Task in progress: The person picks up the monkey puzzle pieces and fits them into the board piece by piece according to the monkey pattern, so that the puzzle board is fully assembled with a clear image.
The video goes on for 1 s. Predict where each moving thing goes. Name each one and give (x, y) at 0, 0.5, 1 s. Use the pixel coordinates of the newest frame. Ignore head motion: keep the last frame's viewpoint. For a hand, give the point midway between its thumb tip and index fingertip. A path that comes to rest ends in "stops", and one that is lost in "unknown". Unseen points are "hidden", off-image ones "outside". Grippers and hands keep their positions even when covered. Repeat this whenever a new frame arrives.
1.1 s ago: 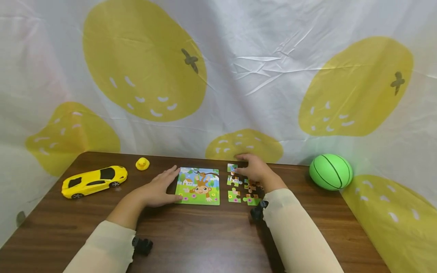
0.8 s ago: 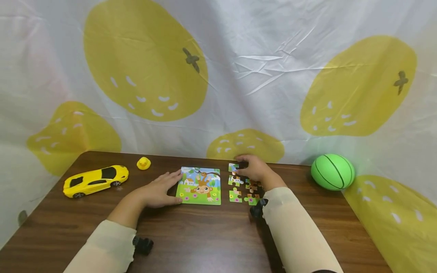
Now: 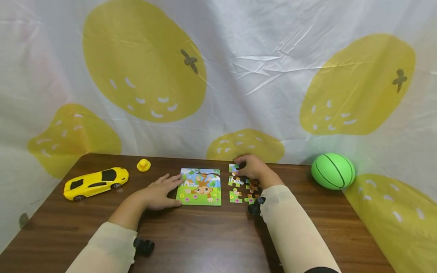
pale blue sky corner puzzle piece: (234, 168) (227, 166) (199, 171)
right hand: (236, 165) (229, 164) (203, 169)

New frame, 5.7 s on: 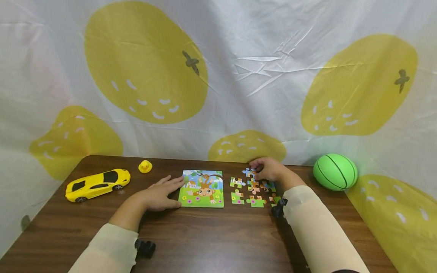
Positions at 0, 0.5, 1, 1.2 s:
blue edge puzzle piece with leaves: (250, 172) (251, 171) (247, 168) (240, 167)
right hand: (252, 169) (252, 168) (250, 163) (243, 162)

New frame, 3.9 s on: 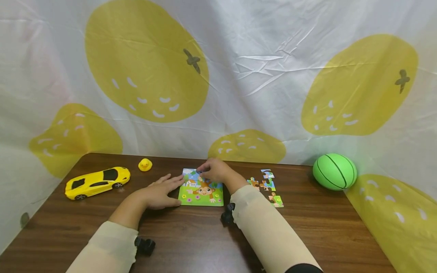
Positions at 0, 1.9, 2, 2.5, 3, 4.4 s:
blue corner puzzle piece with branch: (268, 174) (268, 174) (268, 174) (268, 174) (268, 172) (232, 168)
right hand: (202, 172) (270, 169) (269, 170) (270, 171) (269, 170) (235, 166)

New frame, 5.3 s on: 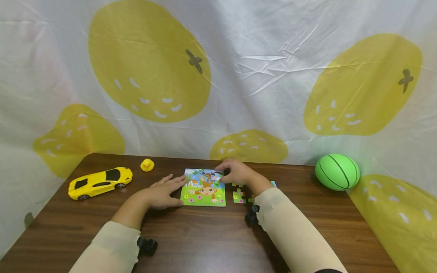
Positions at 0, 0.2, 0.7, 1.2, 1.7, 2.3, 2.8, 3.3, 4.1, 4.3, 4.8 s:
puzzle piece with white house: (237, 184) (237, 184) (237, 184) (237, 184) (237, 184) (237, 184) (239, 182) (239, 182) (237, 180) (231, 180) (215, 183)
right hand: (220, 173) (219, 174) (218, 175) (218, 175) (227, 170) (242, 175) (242, 179) (241, 181) (239, 179) (234, 179) (218, 181)

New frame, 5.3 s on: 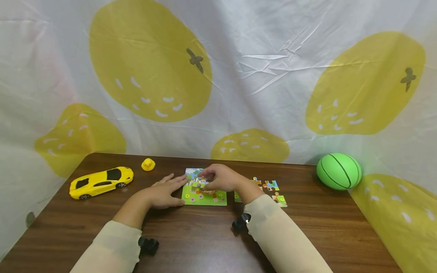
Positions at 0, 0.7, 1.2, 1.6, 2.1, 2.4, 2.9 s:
puzzle piece with white house: (201, 184) (195, 186) stops

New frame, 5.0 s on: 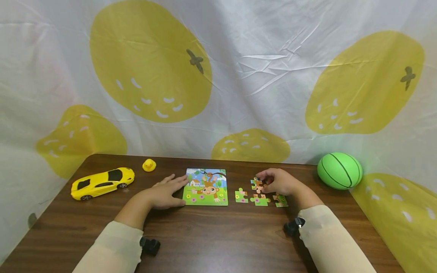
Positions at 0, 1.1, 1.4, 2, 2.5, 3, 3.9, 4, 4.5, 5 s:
orange monkey body puzzle piece: (257, 184) (256, 183) (256, 182) (252, 179) (237, 178) (218, 181) (208, 182) stops
right hand: (259, 181) (256, 178) (256, 175) (254, 172) (240, 170) (221, 173) (209, 177) stops

